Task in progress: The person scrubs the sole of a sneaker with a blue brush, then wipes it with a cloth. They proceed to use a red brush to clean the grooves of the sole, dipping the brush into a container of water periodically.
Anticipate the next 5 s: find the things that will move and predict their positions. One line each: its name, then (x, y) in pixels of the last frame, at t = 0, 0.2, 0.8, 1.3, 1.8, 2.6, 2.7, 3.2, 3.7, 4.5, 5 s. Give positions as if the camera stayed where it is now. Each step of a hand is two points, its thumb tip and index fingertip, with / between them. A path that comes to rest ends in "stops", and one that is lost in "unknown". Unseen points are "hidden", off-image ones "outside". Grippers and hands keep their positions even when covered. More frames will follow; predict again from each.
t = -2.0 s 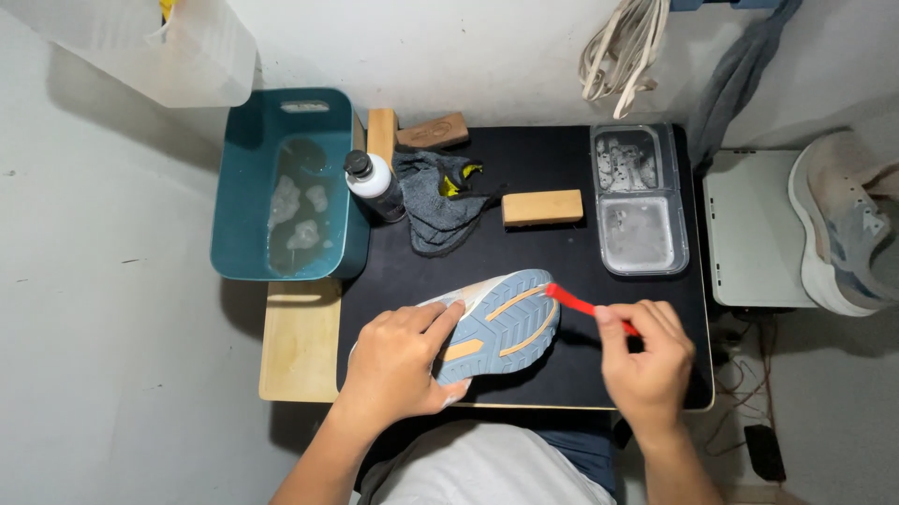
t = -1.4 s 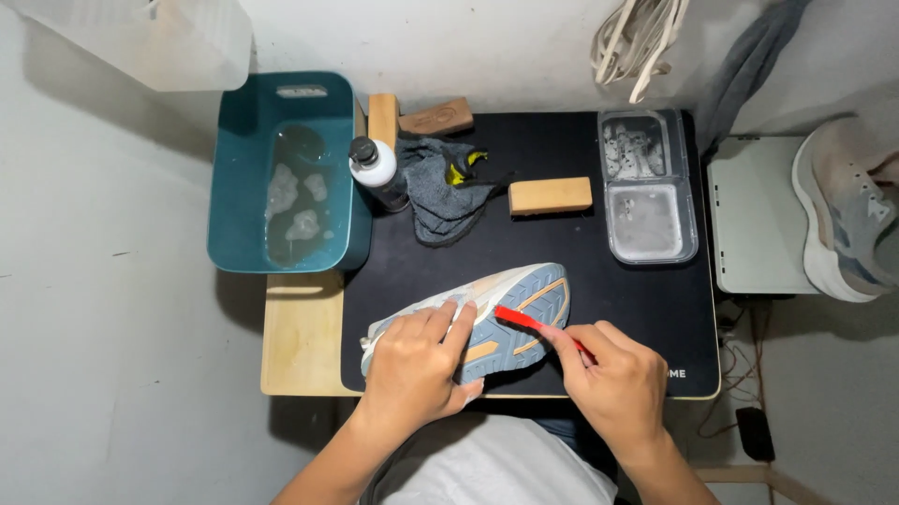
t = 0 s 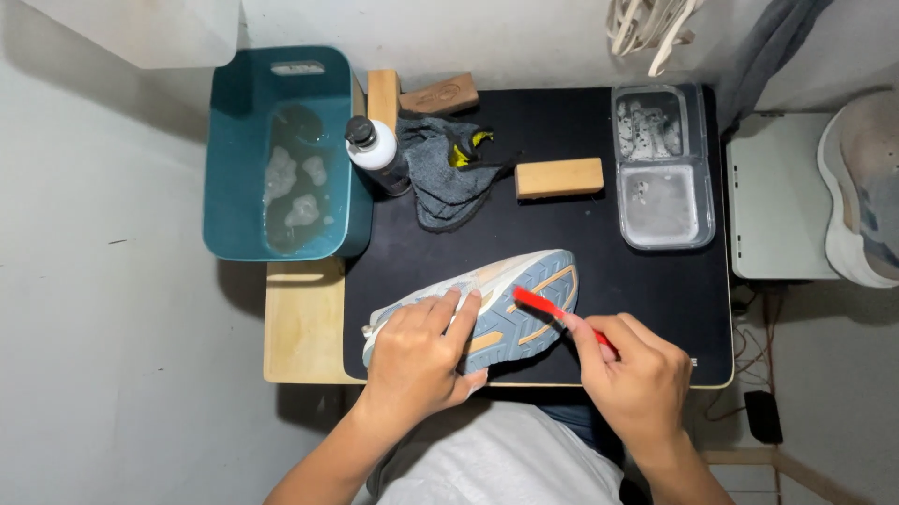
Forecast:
thin red brush: (575, 323) (577, 325) (575, 318) (566, 315) (580, 318) (592, 312) (569, 302) (598, 310) (585, 290) (588, 293) (600, 300)
right hand: (576, 315)/(585, 340) (572, 318)/(582, 340) (573, 313)/(579, 333) (566, 306)/(578, 335) (578, 314)/(587, 335) (587, 309)/(602, 333) (566, 297)/(583, 326) (590, 307)/(617, 342) (599, 303)/(568, 267) (610, 309)/(567, 268) (631, 324)/(582, 277)

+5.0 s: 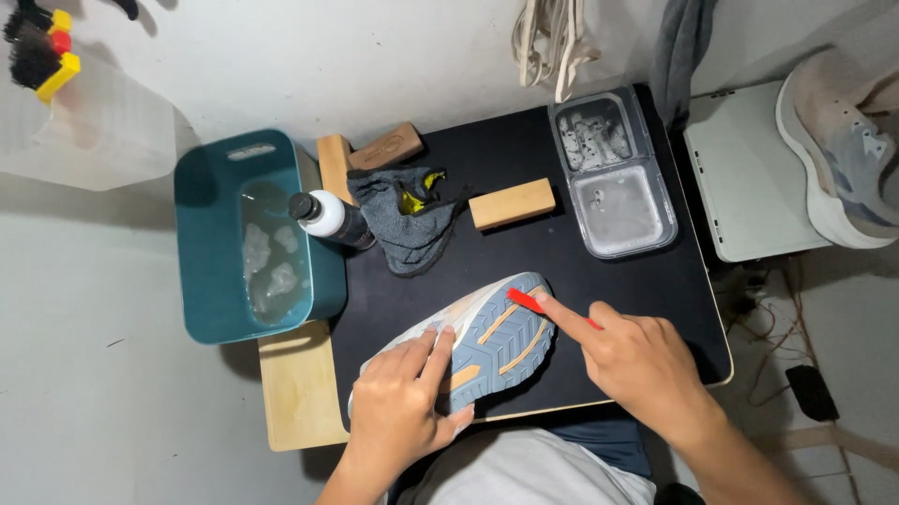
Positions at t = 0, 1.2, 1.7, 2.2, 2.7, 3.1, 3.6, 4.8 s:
sneaker with blue and orange sole: (454, 349) (456, 346) (457, 346) (459, 347) (460, 347) (458, 345) (466, 338) (429, 354)
thin red brush: (567, 317) (544, 305) (574, 321) (558, 300) (580, 326) (582, 324) (565, 303) (618, 320)
left hand: (468, 401)/(447, 333) (470, 398)/(448, 330) (468, 401)/(449, 330) (474, 398)/(451, 331) (475, 397)/(455, 331) (472, 394)/(451, 329) (475, 386)/(452, 323) (431, 398)/(406, 340)
right hand: (604, 335)/(544, 297) (572, 319)/(514, 294) (608, 337)/(548, 304) (585, 317)/(530, 283) (601, 340)/(555, 301) (604, 335)/(562, 295) (594, 315)/(549, 276) (561, 337)/(563, 330)

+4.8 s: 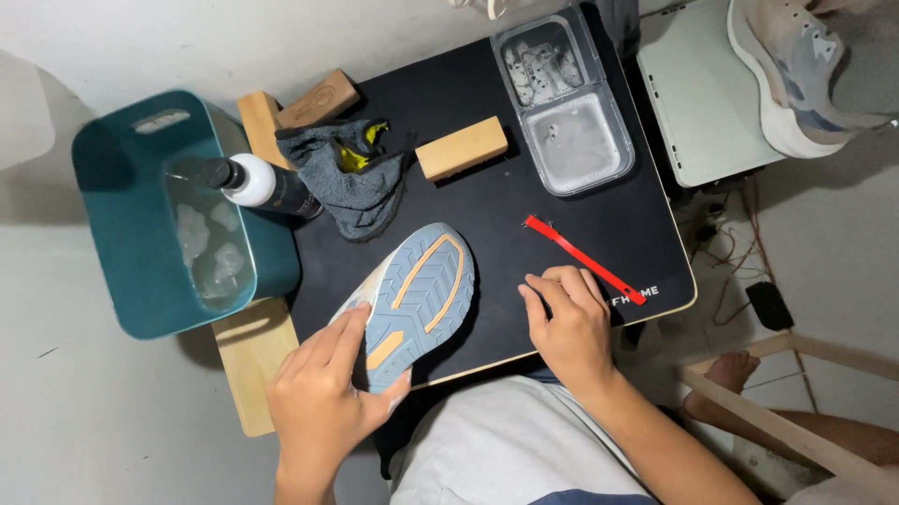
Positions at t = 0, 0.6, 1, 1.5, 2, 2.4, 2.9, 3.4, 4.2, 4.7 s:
sneaker with blue and orange sole: (391, 320) (377, 332) (369, 351) (388, 320) (388, 325) (384, 327) (382, 328) (372, 334) (368, 339) (366, 339)
left hand: (399, 365)/(363, 309) (399, 378)/(356, 313) (382, 383)/(349, 348) (395, 363)/(361, 308) (395, 366)/(364, 312) (391, 372)/(358, 317) (390, 372)/(357, 317) (391, 382)/(350, 319) (397, 381)/(346, 365) (394, 383)/(347, 358)
right hand: (527, 284)/(528, 278) (522, 292)/(525, 299) (187, 322)/(181, 327) (533, 409)/(521, 409) (525, 413)/(518, 420) (511, 421)/(512, 428) (512, 412)/(511, 422) (412, 421)/(420, 424) (155, 240)/(158, 257) (162, 244)/(159, 254)

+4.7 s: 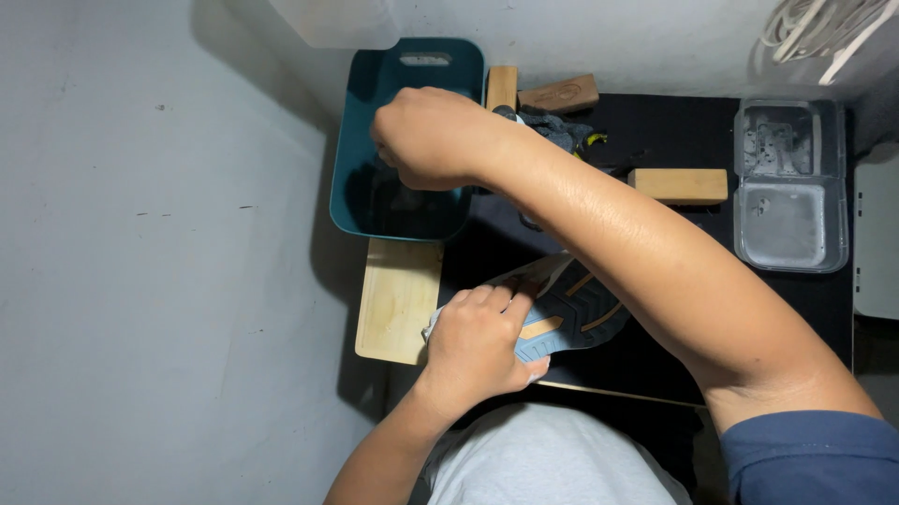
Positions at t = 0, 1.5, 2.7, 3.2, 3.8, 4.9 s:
sneaker with blue and orange sole: (535, 310) (558, 303) (556, 304) (541, 314) (539, 316) (558, 306)
left hand: (542, 360)/(515, 318) (568, 356)/(548, 282) (561, 355)/(547, 284) (548, 363)/(528, 311) (547, 364)/(516, 331) (578, 359)/(562, 293)
right hand: (422, 154)/(426, 160) (750, 330)/(750, 330) (608, 261)/(607, 266) (509, 207)/(515, 219) (423, 155)/(399, 171) (757, 329)/(757, 326)

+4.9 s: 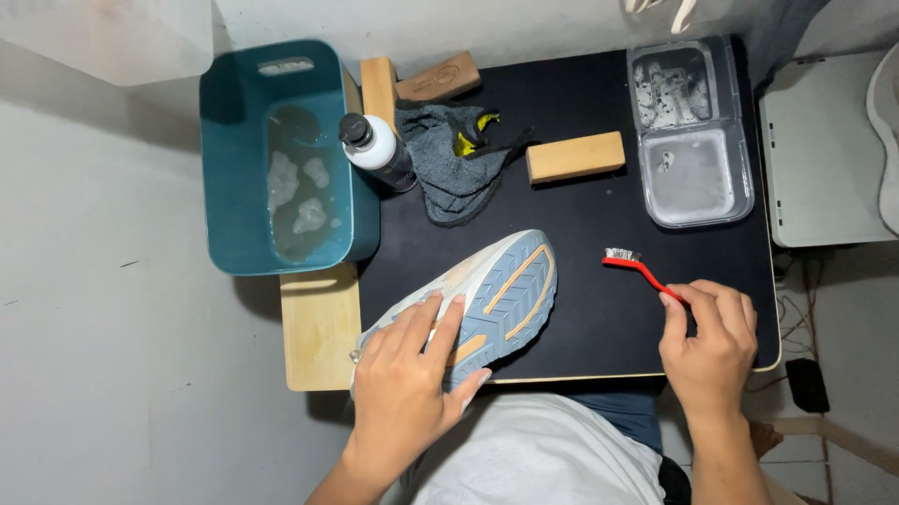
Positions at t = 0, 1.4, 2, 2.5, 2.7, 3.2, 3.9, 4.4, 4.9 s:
sneaker with blue and orange sole: (458, 316) (455, 326) (454, 323) (453, 325) (452, 324) (454, 323) (458, 324) (460, 326) (463, 335)
thin red brush: (662, 286) (562, 257) (565, 243) (557, 258) (528, 286) (546, 267) (552, 275) (600, 271) (567, 316)
left hand: (489, 366)/(457, 302) (460, 378)/(446, 314) (458, 375)/(441, 310) (458, 375)/(444, 311) (459, 376)/(442, 311) (459, 376)/(443, 309) (462, 376)/(445, 313) (482, 399)/(443, 315) (472, 206)/(478, 211)
right hand: (674, 292)/(673, 290) (539, 243)/(574, 271) (549, 226)/(576, 257) (530, 241)/(563, 272) (489, 281)/(530, 297) (513, 253)/(546, 281) (524, 259)/(552, 291) (565, 246)/(607, 285) (520, 326)/(554, 304)

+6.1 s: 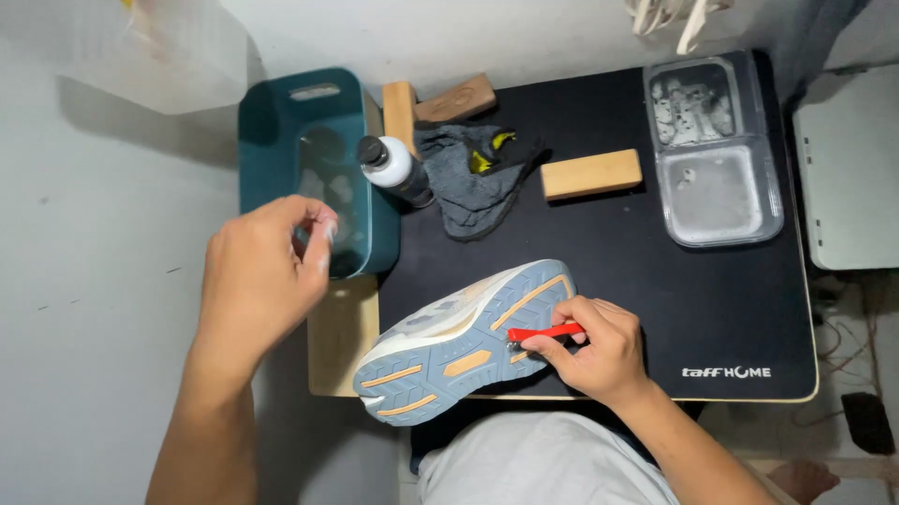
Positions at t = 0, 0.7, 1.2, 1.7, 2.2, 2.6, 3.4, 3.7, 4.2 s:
thin red brush: (569, 328) (564, 330) (564, 330) (563, 327) (549, 342) (559, 314) (578, 296) (567, 289) (545, 310)
left hand: (321, 230)/(327, 234) (279, 222)/(293, 219) (278, 227)/(307, 213) (386, 315)/(386, 269) (470, 397)/(449, 317) (496, 400)/(460, 321) (473, 396)/(449, 309) stops
right hand: (525, 337)/(560, 332) (518, 339)/(552, 337) (520, 340)/(552, 340) (520, 336)/(554, 334) (509, 329)/(542, 355) (538, 296)/(549, 324) (547, 279)/(569, 320) (533, 274)/(560, 312) (508, 291)/(536, 329)

